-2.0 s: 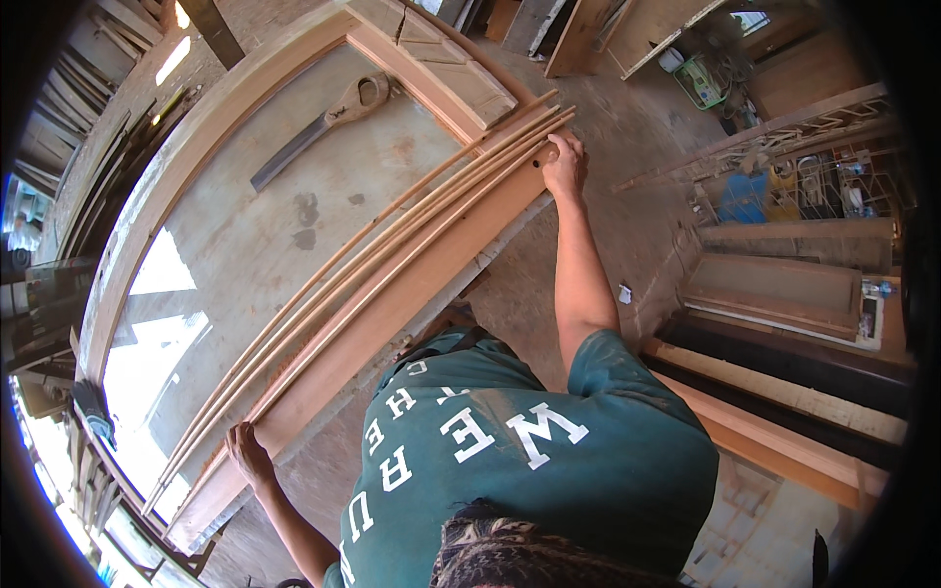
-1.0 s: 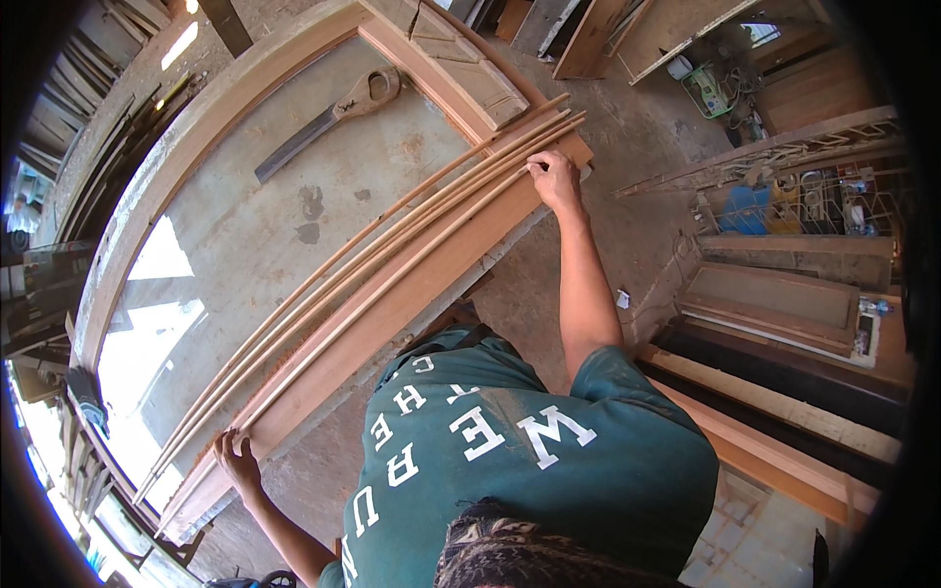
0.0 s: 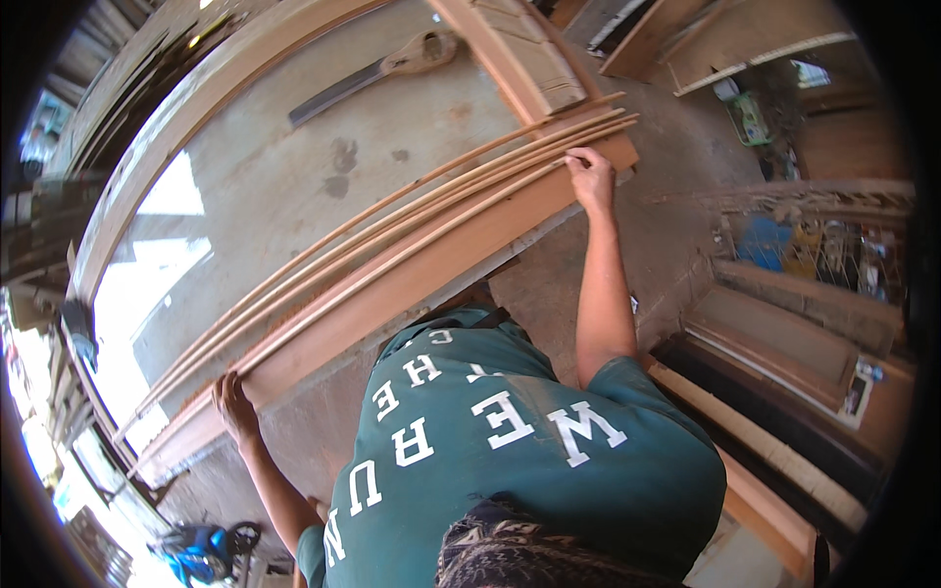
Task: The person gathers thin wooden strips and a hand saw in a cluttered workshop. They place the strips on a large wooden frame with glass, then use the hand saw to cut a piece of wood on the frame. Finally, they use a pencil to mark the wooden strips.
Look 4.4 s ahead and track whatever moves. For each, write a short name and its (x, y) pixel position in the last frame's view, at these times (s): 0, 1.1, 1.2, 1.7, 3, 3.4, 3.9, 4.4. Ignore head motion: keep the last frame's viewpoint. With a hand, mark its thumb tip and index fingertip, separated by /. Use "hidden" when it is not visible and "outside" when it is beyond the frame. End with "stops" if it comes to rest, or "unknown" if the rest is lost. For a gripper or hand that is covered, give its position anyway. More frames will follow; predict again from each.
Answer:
single thin wooden strip: (341, 295) (348, 289) (347, 287) (321, 310) (333, 298) (341, 292) (351, 286) (337, 294)
bundle of thin wooden strips: (326, 257) (326, 257) (326, 257) (308, 275) (299, 171) (305, 181) stops
wooden miter box: (522, 41) (522, 41) (522, 41) (522, 41) (522, 41) (534, 43) (548, 60) (537, 50)
left hand: (235, 380)/(233, 374) (235, 378)/(234, 373) (235, 378)/(234, 373) (237, 380)/(235, 372) (242, 374)/(234, 363) (386, 281)/(380, 262) (390, 266)/(391, 256) (389, 258)/(393, 249)
right hand: (567, 158)/(569, 152) (571, 158)/(574, 149) (569, 156)/(573, 144) (473, 192)/(455, 160) (498, 77)/(515, 43) (536, 110)/(572, 69) (554, 129)/(587, 84) (553, 127)/(586, 82)

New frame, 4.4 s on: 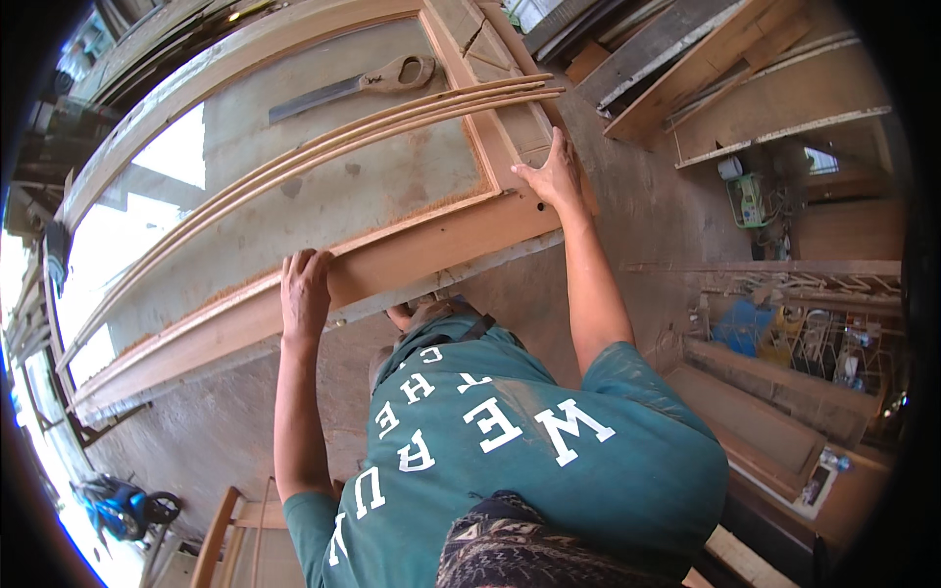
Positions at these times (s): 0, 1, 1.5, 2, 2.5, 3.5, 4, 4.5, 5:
single thin wooden strip: (265, 285) (282, 274) (240, 300) (252, 294) (250, 288) (264, 296) (238, 285) (226, 291) (261, 281)
bundle of thin wooden strips: (257, 176) (257, 176) (236, 217) (234, 224) (240, 229) stops
wooden miter box: (507, 85) (512, 108) (487, 95) (487, 95) (493, 93) (392, 223) (377, 222) (381, 228) (453, 234)
left hand: (321, 264)/(326, 256) (331, 260)/(330, 244) (334, 263)/(327, 252) (347, 268)/(340, 249) (347, 261)/(345, 253) (322, 282)/(320, 270) (278, 271)/(282, 260) (256, 250)/(251, 241) (317, 272)/(305, 245)
right hand: (515, 168)/(560, 127) (539, 182)/(548, 140) (463, 149)/(454, 123) (350, 182)/(341, 157) (481, 127)/(515, 77) (464, 187)/(446, 155) (484, 201)/(487, 193) (489, 196)/(490, 192) (497, 209)/(502, 206)

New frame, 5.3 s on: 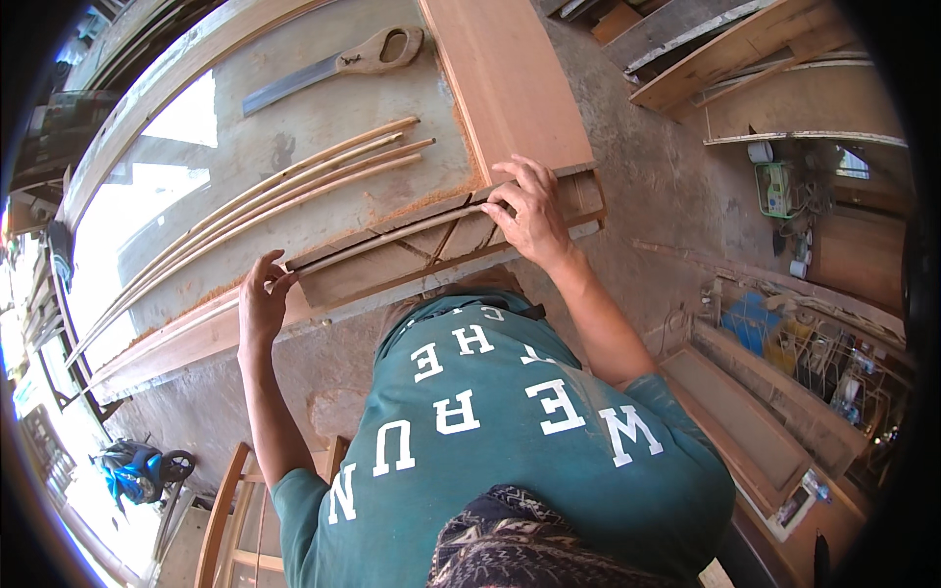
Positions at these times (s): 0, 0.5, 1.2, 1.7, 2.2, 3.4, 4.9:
single thin wooden strip: (235, 301) (232, 306) (218, 312) (216, 311) (221, 308) (212, 315) (209, 316)
left hand: (293, 276)/(281, 253) (285, 281)/(280, 266) (262, 298)/(257, 291) (326, 275)/(310, 247) (350, 254)/(337, 237) (305, 273)/(291, 257) (322, 266)/(283, 240)
right hand: (488, 207)/(495, 204) (487, 215)/(491, 210) (445, 232)/(449, 229) (403, 239)/(405, 232) (402, 236)/(402, 221) (405, 233)/(405, 223) (422, 99)/(406, 78)

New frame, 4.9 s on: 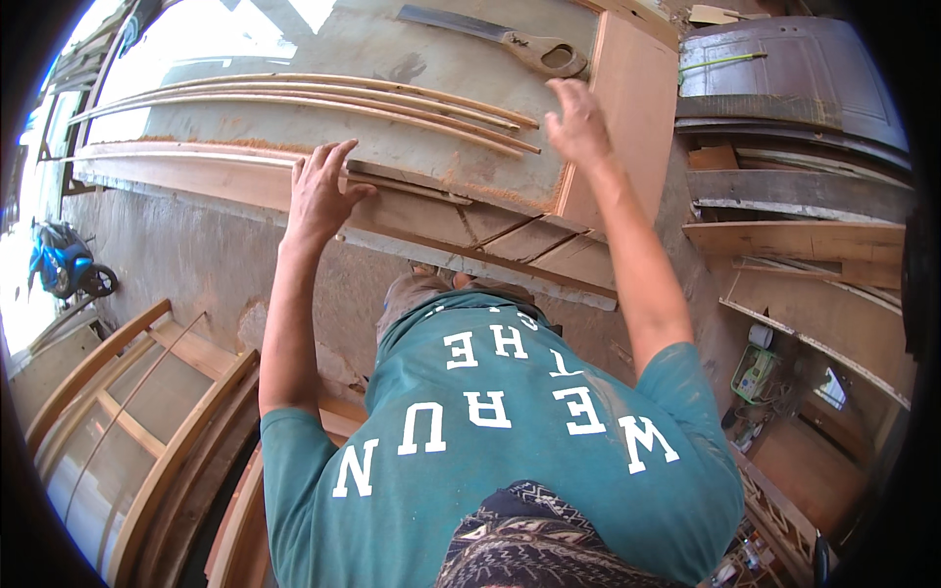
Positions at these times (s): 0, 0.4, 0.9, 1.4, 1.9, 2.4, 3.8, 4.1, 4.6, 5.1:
single thin wooden strip: (243, 157) (243, 163) (234, 164) (229, 164) (223, 162) (226, 164) (230, 160) (234, 160) (241, 165) (245, 163)
hand saw with wooden handle: (503, 35) (497, 41) (522, 59) (558, 208) (469, 269) (465, 273) (450, 264) (481, 265) (492, 272) (492, 275)
left hand: (373, 187)/(356, 141) (346, 179)/(337, 167) (330, 173)/(321, 164) (343, 167)/(333, 148) (344, 159)/(339, 153) (342, 162)/(340, 154) (342, 164)/(337, 154) (342, 164)/(337, 150) (365, 167)/(344, 136) (370, 167)/(350, 136)
right hand: (549, 114)/(549, 88) (573, 75)/(561, 55) (567, 86)/(575, 85) (602, 258)/(603, 261) (505, 309)/(513, 315) (492, 318)/(504, 320) (476, 311)/(491, 311) (507, 321)/(521, 322) stops

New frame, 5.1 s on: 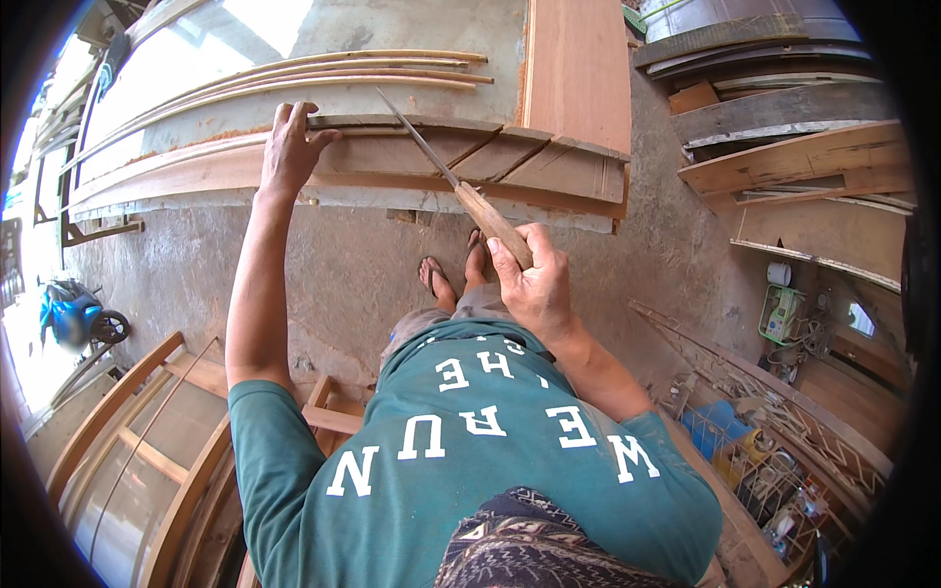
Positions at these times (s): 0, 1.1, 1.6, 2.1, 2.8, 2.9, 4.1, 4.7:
single thin wooden strip: (218, 146) (222, 146) (222, 145) (216, 146) (189, 148) (194, 149) (239, 141) (233, 140)
left hand: (335, 130)/(312, 106) (338, 133)/(315, 115) (338, 130)/(318, 108) (335, 131)/(320, 111) (349, 132)/(331, 114) (348, 133)/(329, 116) (375, 126)/(361, 109) (375, 126)/(362, 110)

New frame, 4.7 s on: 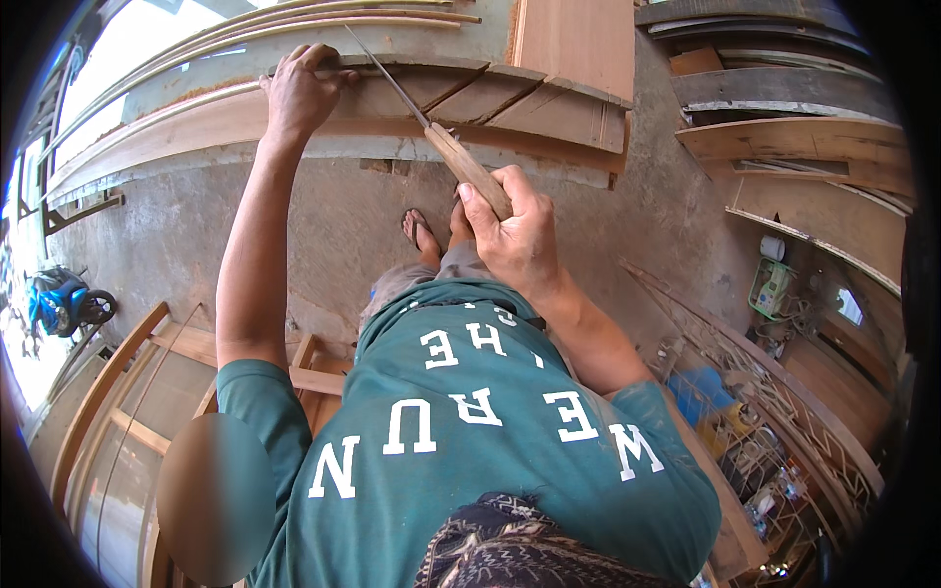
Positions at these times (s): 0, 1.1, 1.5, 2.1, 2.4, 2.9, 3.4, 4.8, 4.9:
right hand: (464, 191)/(482, 198) (473, 187)/(491, 195) (477, 180)/(496, 191) (466, 169)/(483, 181) (458, 165)/(478, 176) (486, 182)/(500, 193) (464, 164)/(482, 179) (479, 192)/(496, 202) (472, 187)/(490, 195)

